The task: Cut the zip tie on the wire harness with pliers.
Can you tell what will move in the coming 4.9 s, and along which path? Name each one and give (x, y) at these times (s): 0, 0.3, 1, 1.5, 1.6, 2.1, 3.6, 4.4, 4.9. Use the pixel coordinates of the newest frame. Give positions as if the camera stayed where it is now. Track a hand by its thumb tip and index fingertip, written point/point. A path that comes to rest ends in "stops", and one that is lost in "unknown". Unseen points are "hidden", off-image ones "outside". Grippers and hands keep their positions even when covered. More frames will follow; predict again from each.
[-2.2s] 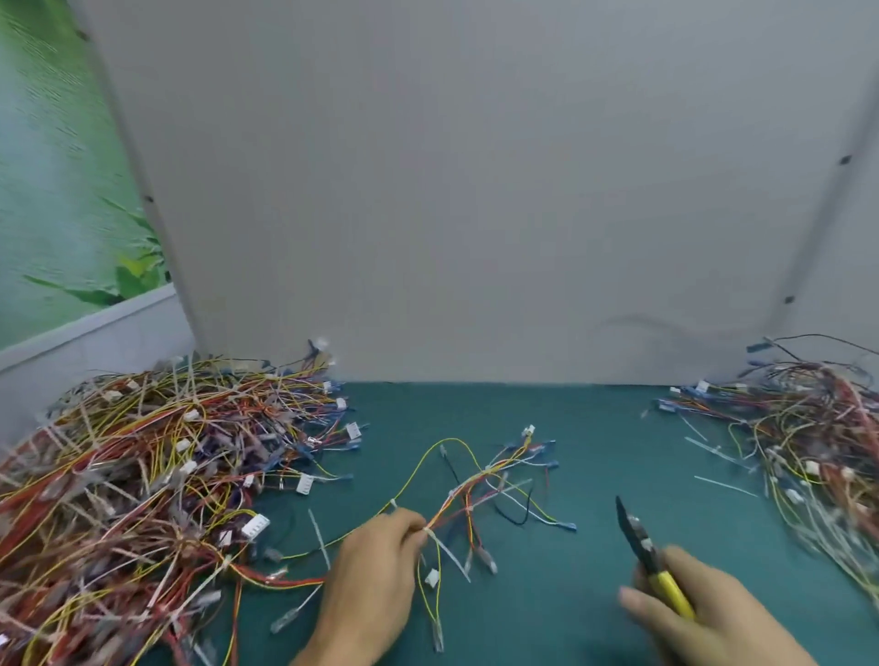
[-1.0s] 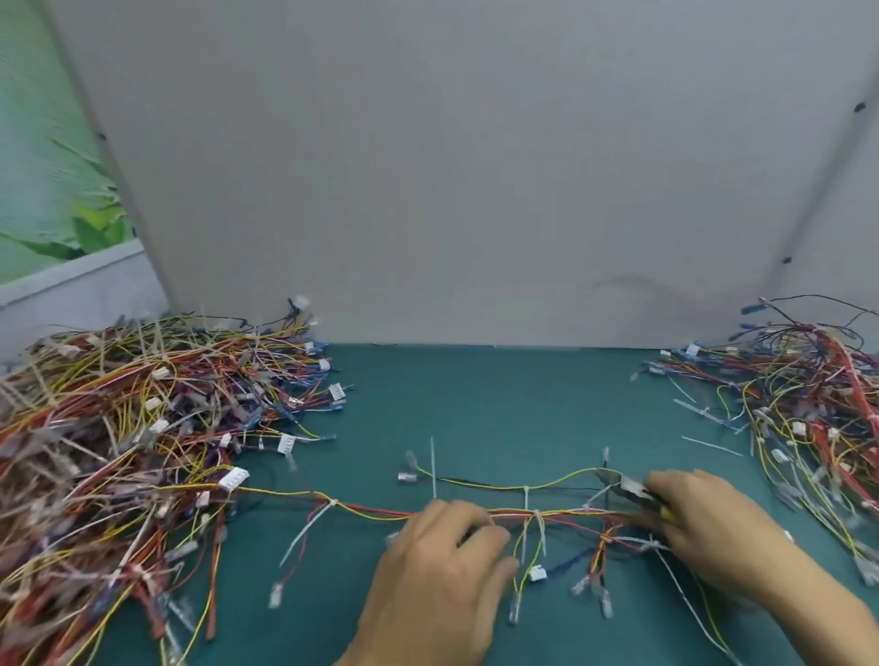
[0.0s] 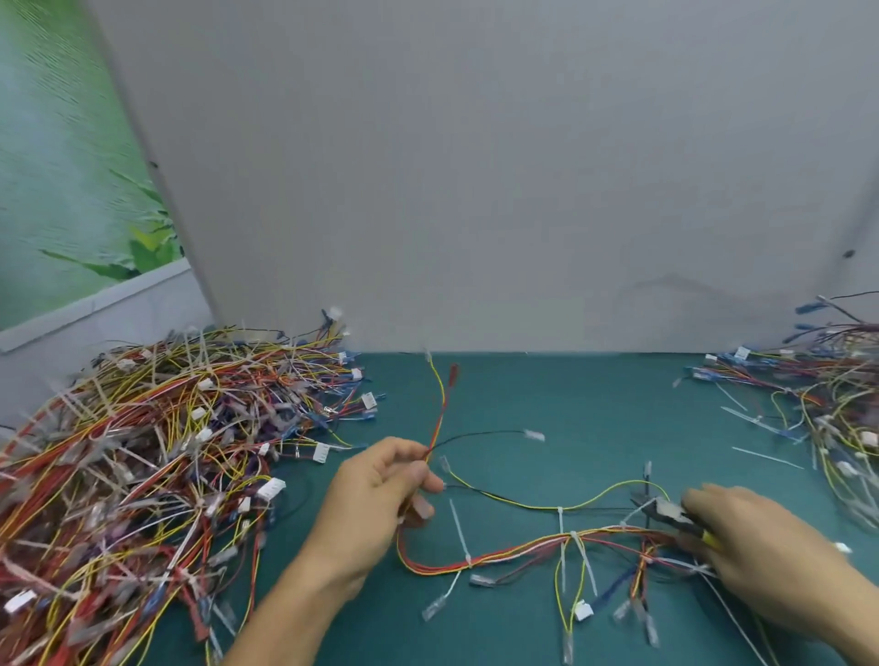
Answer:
yellow-handled cutting pliers: (689, 523) (677, 522) (740, 484) (707, 527) (707, 528) (702, 541) (733, 570) (732, 572) (737, 556)
multicolored wire harness: (556, 540) (564, 555) (526, 570) (535, 569) (538, 569) (532, 574) (597, 581) (599, 589) (542, 578)
left hand: (417, 465)/(430, 454) (425, 468)/(431, 466) (379, 477)/(385, 475) (470, 512)/(487, 484) (521, 529)/(531, 506) (507, 423)/(506, 426) (661, 528)/(663, 537) (657, 529)/(666, 543) (572, 462)/(584, 471)
right hand: (661, 520)/(706, 534) (650, 528)/(697, 536) (695, 487)/(712, 493) (682, 538)/(709, 525) (687, 536)/(709, 525) (710, 543)/(716, 539) (756, 565)/(728, 543) (758, 566)/(725, 546) (751, 557)/(728, 522)

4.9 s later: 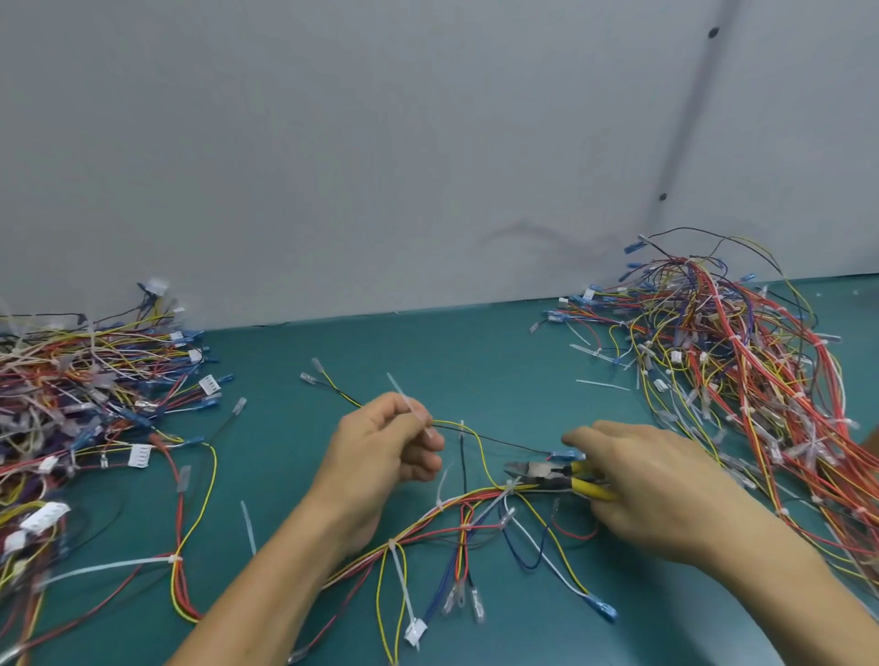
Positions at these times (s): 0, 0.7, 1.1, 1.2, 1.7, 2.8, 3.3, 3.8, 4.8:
yellow-handled cutting pliers: (570, 479) (474, 402) (426, 400) (424, 401) (417, 407) (406, 422) (417, 415) (532, 476) (495, 494)
bunch of white zip tie tails: (400, 391) (373, 401) (369, 421) (369, 422) (368, 422) (365, 431) (366, 418) (400, 461) (408, 465)
left hand: (422, 420)/(430, 427) (393, 419)/(367, 408) (374, 411)/(376, 412) (372, 413)/(376, 413) (380, 415)/(379, 413) (360, 418)/(372, 425) (357, 411)/(367, 421) (443, 506)/(434, 475) (433, 470)/(429, 492)
right hand: (580, 479)/(564, 451) (495, 395)/(480, 390) (450, 386)/(441, 390) (453, 394)/(446, 399) (449, 390)/(445, 398) (455, 430)/(448, 431) (473, 432)/(459, 421) (540, 477)/(536, 468) (512, 482)/(500, 475)

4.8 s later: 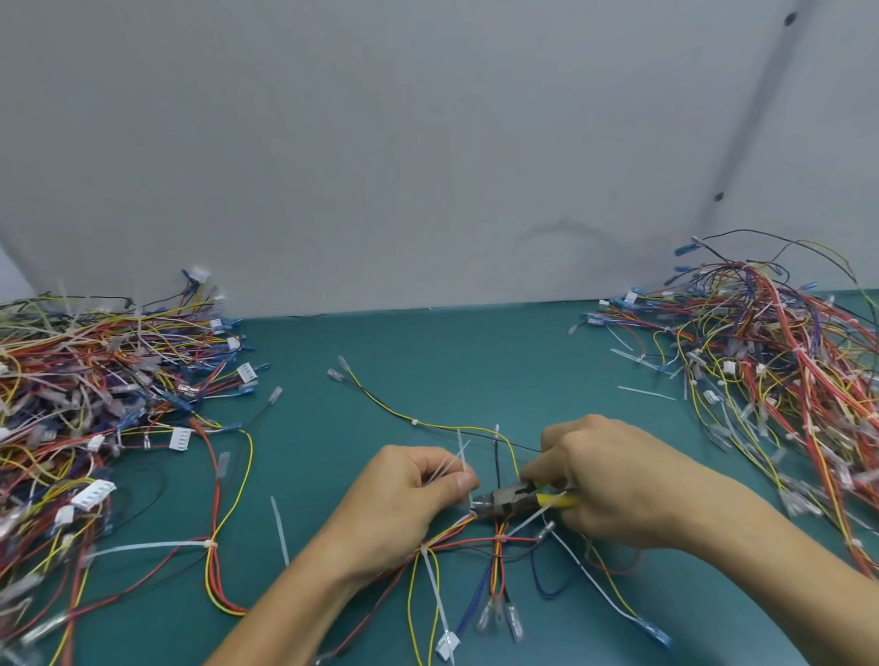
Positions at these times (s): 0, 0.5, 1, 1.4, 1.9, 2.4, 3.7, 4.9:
yellow-handled cutting pliers: (534, 501) (528, 504) (615, 427) (613, 458) (584, 535) (582, 552) (569, 561) (492, 544)
multicolored wire harness: (437, 541) (437, 541) (442, 538) (496, 521) (495, 530) (492, 533) (484, 523) (419, 544)
bunch of white zip tie tails: (445, 466) (453, 466) (432, 432) (488, 500) (471, 475) (469, 475) (456, 467) (389, 494)
left hand: (470, 471)/(465, 495) (476, 475)/(471, 495) (433, 457)/(450, 459) (527, 549)/(519, 519) (505, 501)/(490, 517) (506, 496)/(488, 515) (494, 484)/(481, 507) (412, 520)/(407, 523)
right hand: (553, 490)/(539, 482) (549, 495)/(547, 490) (593, 456)/(615, 430) (614, 493)/(611, 478) (589, 535)/(588, 510) (591, 558)/(601, 536) (579, 578)/(590, 549) (512, 544)/(499, 525)

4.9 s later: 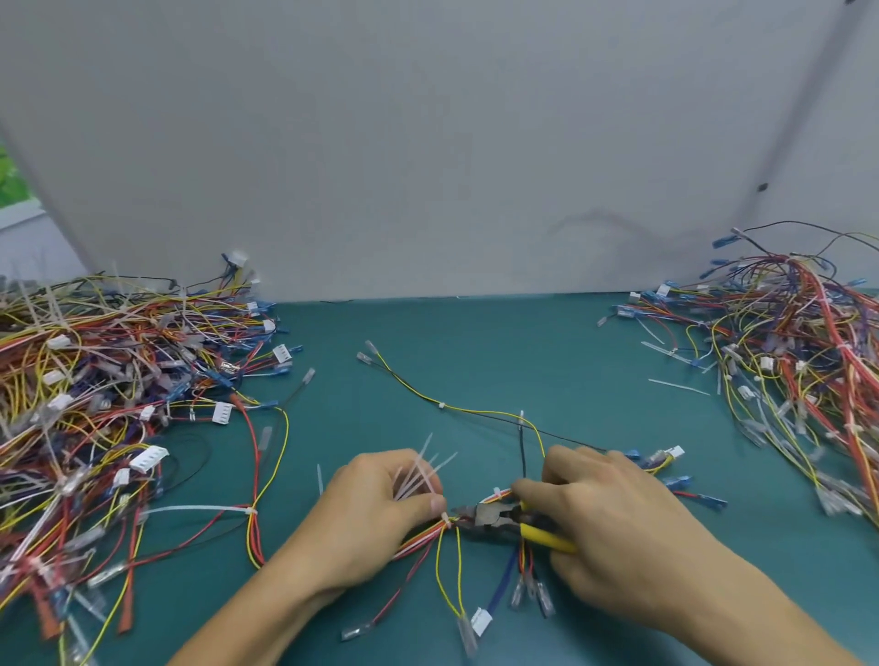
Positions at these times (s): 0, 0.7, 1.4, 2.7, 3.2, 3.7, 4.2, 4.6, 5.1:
yellow-handled cutting pliers: (521, 525) (510, 525) (512, 537) (491, 518) (490, 518) (487, 518) (485, 533) stops
multicolored wire harness: (446, 523) (445, 536) (446, 542) (526, 530) (524, 529) (524, 529) (619, 491) (620, 492) (631, 490)
bunch of white zip tie tails: (420, 472) (429, 482) (428, 483) (395, 459) (391, 460) (391, 461) (392, 468) (396, 462) (336, 384)
left hand: (442, 499)/(437, 501) (452, 501)/(448, 505) (454, 507)/(451, 509) (432, 481)/(422, 489) (426, 483)/(420, 492) (427, 485)/(424, 494) (424, 486)/(422, 493) (432, 478)/(423, 487) (356, 403)/(342, 433)
right hand: (541, 525)/(527, 507) (534, 519)/(525, 519) (563, 570)/(566, 559) (517, 515)/(520, 509) (519, 516)/(520, 508) (514, 512)/(512, 515) (518, 524)/(510, 527) (544, 578)/(540, 558) (519, 529)/(515, 520)

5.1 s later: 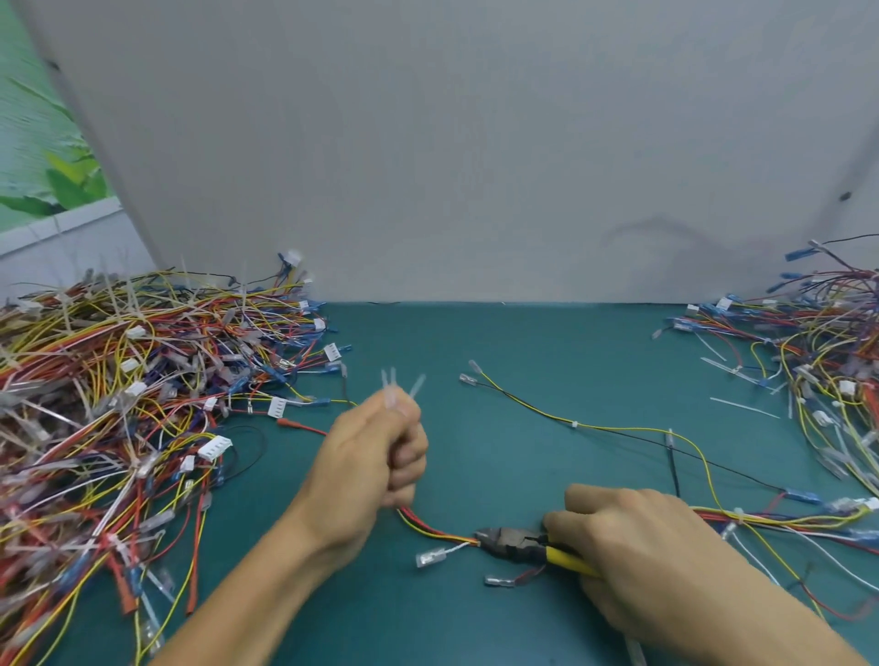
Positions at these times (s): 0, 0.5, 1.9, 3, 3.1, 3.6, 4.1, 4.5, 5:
yellow-handled cutting pliers: (544, 551) (621, 568) (506, 547) (464, 541) (463, 546) (463, 547) (484, 530) (718, 459) (746, 488)
multicolored wire harness: (698, 515) (619, 584) (698, 546) (649, 559) (648, 558) (647, 558) (656, 559) (656, 559) (652, 554)
bunch of white zip tie tails: (398, 387) hidden (411, 475) (403, 467) (402, 468) (400, 465) (385, 437) (392, 401) (523, 584)
left hand: (416, 407)/(403, 436) (387, 465)/(411, 455) (430, 505)/(405, 521) (421, 503)/(410, 511) (419, 503)/(410, 506) (426, 507)/(412, 511) (408, 459)/(397, 477) (401, 420)/(407, 457) (545, 578)/(536, 547)
right hand: (576, 547)/(571, 537) (662, 553)/(649, 556) (501, 541)/(517, 518) (489, 548)/(498, 543) (477, 567)/(496, 550) (490, 545)/(489, 548) (510, 547)/(514, 526) (728, 481)/(728, 464) (719, 477)/(767, 498)

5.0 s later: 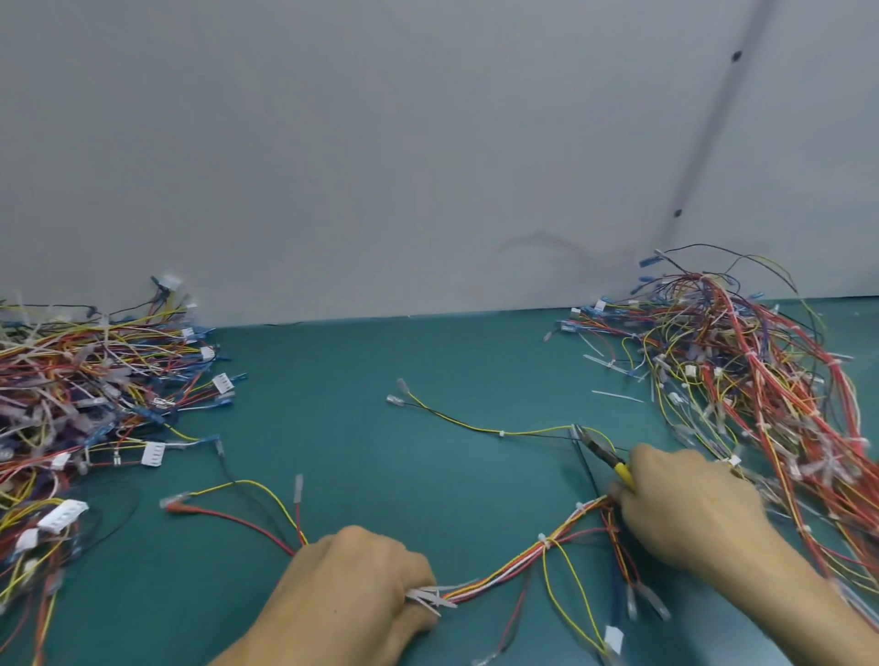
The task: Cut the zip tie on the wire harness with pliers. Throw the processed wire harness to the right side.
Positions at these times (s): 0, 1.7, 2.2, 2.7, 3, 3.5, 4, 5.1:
yellow-handled cutting pliers: (619, 468) (587, 403) (731, 275) (685, 106) (665, 276) (673, 296) hidden (484, 501)
multicolored wire harness: (544, 544) (511, 549) (597, 467) (871, 124) (717, 424) (725, 437) (695, 431) hidden
bunch of white zip tie tails: (430, 599) (318, 400) (345, 413) (389, 422) (392, 418) (417, 430) hidden hidden
left hand: (450, 588)/(442, 558) (386, 401)/(381, 409) (391, 409)/(387, 440) (411, 423)/(401, 460) (387, 426)/(403, 429) (406, 431)/(420, 453) unknown
right hand: (598, 461)/(636, 474) (539, 390)/(539, 374) (661, 278)/(673, 258) (718, 102)/(701, 96) (663, 294)/(651, 281) (649, 310)/(650, 299) unknown

